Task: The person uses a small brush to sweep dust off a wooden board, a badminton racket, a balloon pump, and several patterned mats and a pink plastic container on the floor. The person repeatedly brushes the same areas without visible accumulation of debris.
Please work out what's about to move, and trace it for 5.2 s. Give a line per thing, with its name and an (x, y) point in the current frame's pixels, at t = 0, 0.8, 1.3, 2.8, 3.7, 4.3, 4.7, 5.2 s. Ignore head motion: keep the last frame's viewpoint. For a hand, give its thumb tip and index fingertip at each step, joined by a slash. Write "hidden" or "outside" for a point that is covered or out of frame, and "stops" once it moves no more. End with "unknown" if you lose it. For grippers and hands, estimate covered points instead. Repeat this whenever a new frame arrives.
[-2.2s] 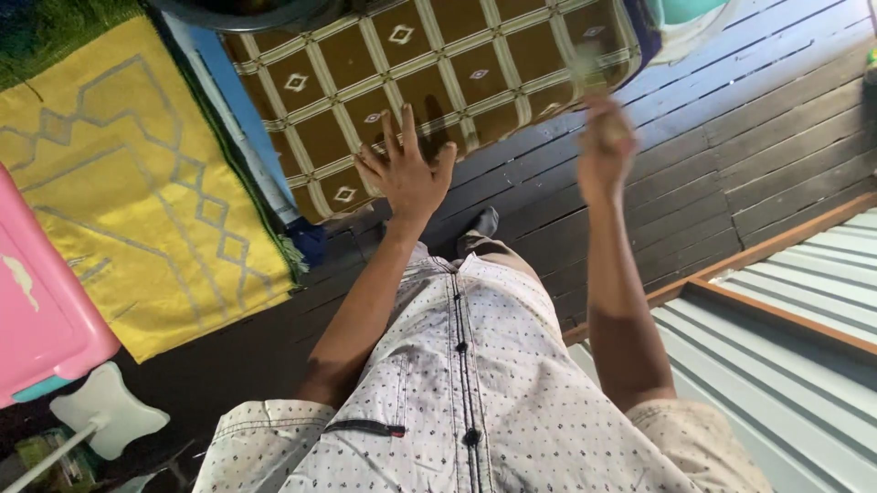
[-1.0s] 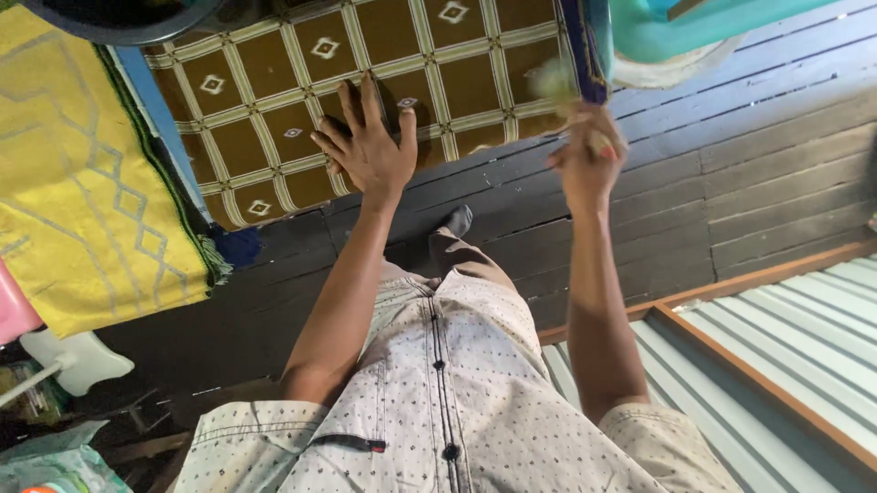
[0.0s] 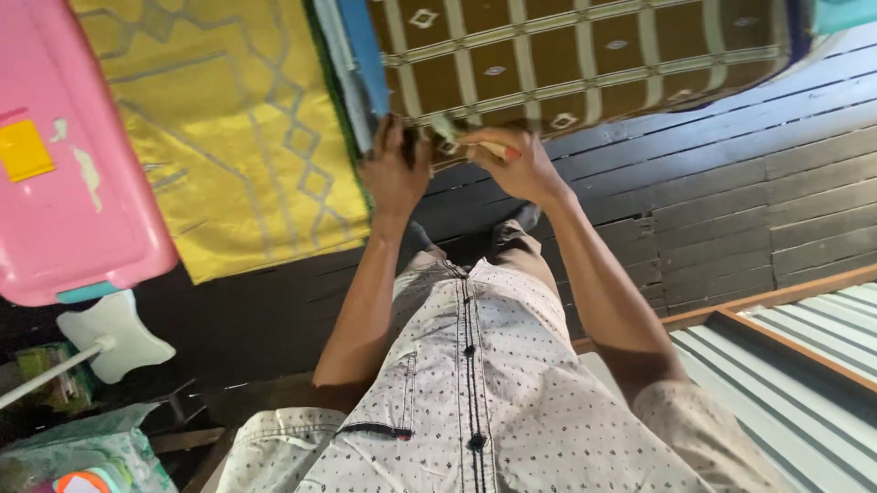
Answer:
small wooden-handled paintbrush: (482, 144) (316, 35) (305, 164) (376, 187) (782, 107) (811, 74) outside (841, 34)
left hand: (421, 139)/(394, 116) (279, 177)/(277, 167) (238, 122)/(277, 111) (327, 159)/(339, 151) (617, 78)/(577, 32) (714, 73)/(685, 20) (688, 103)/(664, 48) (681, 123)/(652, 64)
right hand: (477, 143)/(472, 130) (292, 36)/(283, 26) (301, 150)/(296, 149) (373, 175)/(373, 173) (742, 108)/(734, 102) (815, 87)/(815, 75) outside (872, 35)/(874, 21)

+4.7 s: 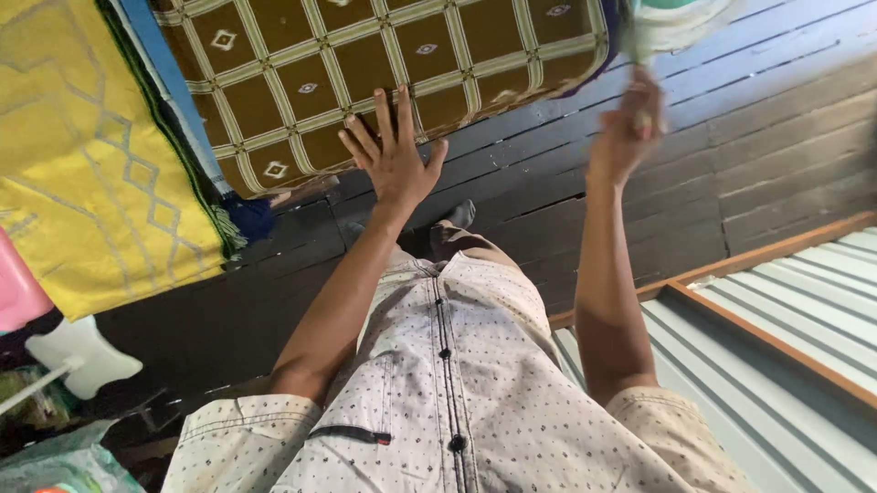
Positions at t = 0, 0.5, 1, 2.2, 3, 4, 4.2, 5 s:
small wooden-handled paintbrush: (640, 79) (533, 78) (604, 69) (356, 172) (484, 77) (551, 101) (511, 112) (341, 170)
left hand: (443, 143)/(401, 95) (441, 161)/(393, 111) (444, 165)/(381, 112) (282, 129)/(258, 94) (290, 121)/(263, 81) (350, 148)/(312, 117) (332, 154)/(283, 124) (233, 197)/(188, 173)
right hand: (605, 88)/(603, 77) (557, 78)/(555, 65) (575, 83)/(572, 70) (377, 167)/(364, 159) (459, 93)/(458, 82) (537, 129)/(545, 110) (513, 143)/(510, 124) (344, 185)/(338, 176)

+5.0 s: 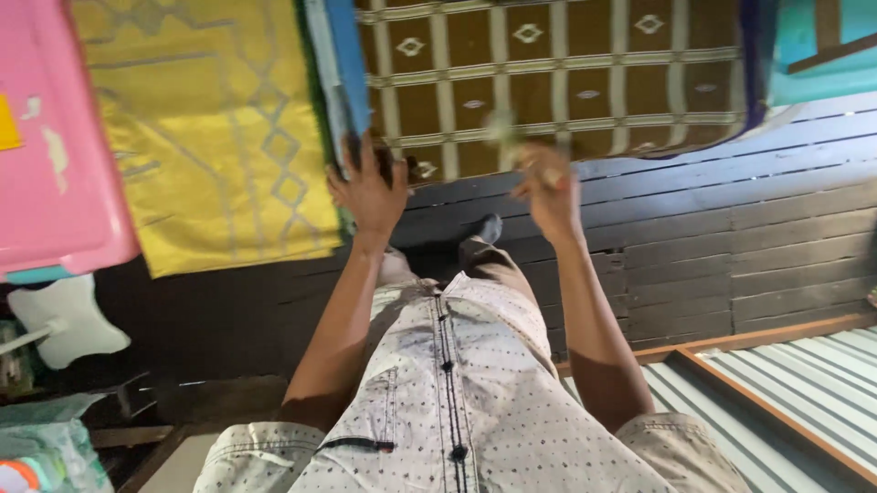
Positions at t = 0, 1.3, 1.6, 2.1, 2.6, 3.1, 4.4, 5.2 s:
small wooden-handled paintbrush: (523, 151) (372, 162) (346, 126) (351, 183) (354, 142) (252, 139) (403, 206) (236, 218)
left hand: (400, 160)/(367, 130) (327, 186)/(295, 156) (320, 188)/(289, 157) (248, 175)/(235, 156) (183, 156)/(161, 126) (209, 153)/(175, 119) (339, 155)/(302, 118) (124, 181)/(104, 165)
right hand: (524, 165)/(516, 156) (365, 177)/(367, 169) (334, 124)/(336, 112) (334, 177)/(333, 164) (342, 134)/(340, 121) (284, 157)/(271, 134) (419, 204)/(415, 188) (246, 222)/(241, 208)

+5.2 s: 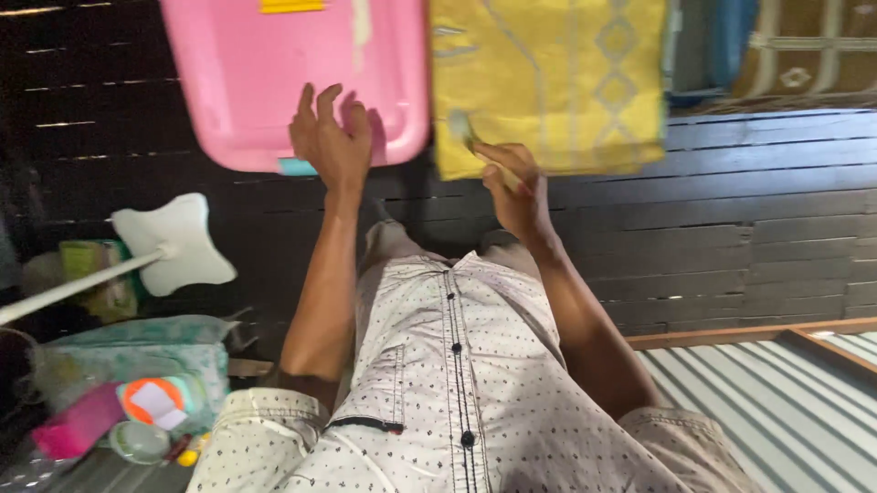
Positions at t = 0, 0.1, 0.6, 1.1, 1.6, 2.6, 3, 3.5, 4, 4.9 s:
small wooden-handled paintbrush: (484, 151) (443, 127) (349, 115) outside (335, 125) (778, 175) (840, 175) (846, 53) outside outside
left hand: (358, 106)/(340, 87) (319, 105)/(292, 85) (279, 99)/(240, 68) (275, 104)/(248, 74) (284, 95)/(254, 65) (647, 137)/(633, 76) (715, 110)/(702, 75) (812, 13)/outside (799, 5)/outside outside
right hand: (497, 156)/(488, 141) (453, 140)/(448, 122) (362, 116)/(361, 110) outside (347, 133)/(338, 120) (799, 173)/(779, 167) (866, 179)/(847, 168) (865, 63)/(850, 51) outside outside

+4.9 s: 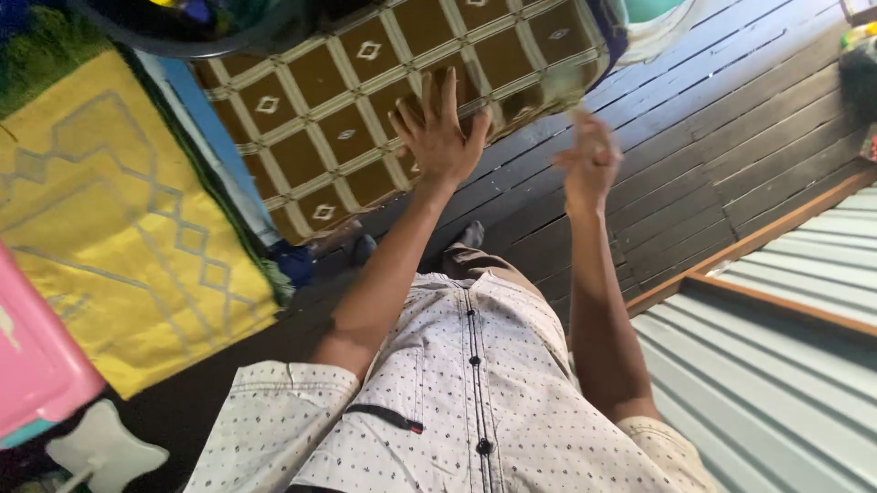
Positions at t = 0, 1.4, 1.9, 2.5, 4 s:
small wooden-handled paintbrush: (580, 118) (606, 96) outside outside outside
left hand: (483, 114)/(449, 73) (544, 77)/(519, 48) (713, 4)/outside outside outside
right hand: (586, 129)/(579, 117) (634, 92)/(620, 88) outside outside outside

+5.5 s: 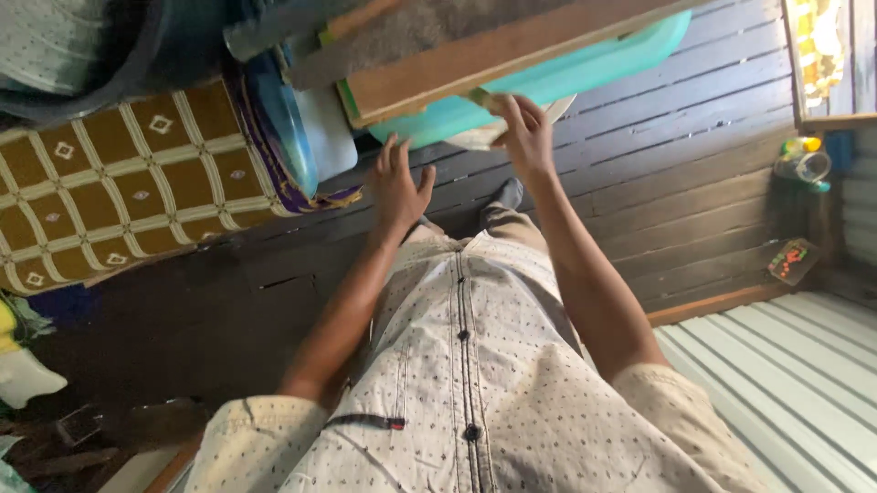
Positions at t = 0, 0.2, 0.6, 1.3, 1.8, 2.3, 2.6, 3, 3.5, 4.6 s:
small wooden-handled paintbrush: (496, 105) (519, 83) (525, 100) (426, 123) (432, 104) (454, 134) (498, 136) (574, 111) (667, 85) (698, 63)
left hand: (431, 165)/(409, 136) (429, 168)/(408, 124) (428, 164)/(415, 125) (414, 170)/(400, 157) (422, 155)/(400, 130) (419, 159)/(403, 140) (462, 158)/(455, 129) (505, 152)/(498, 107) (534, 147)/(528, 98) (516, 152)/(509, 110)
right hand: (513, 93)/(502, 87) (511, 76)/(509, 76) (507, 112)/(512, 101) (419, 140)/(413, 127) (414, 120)/(415, 101) (461, 152)/(455, 134) (513, 142)/(506, 134) (603, 107)/(594, 99) (675, 85)/(666, 74) (697, 66)/(687, 57)

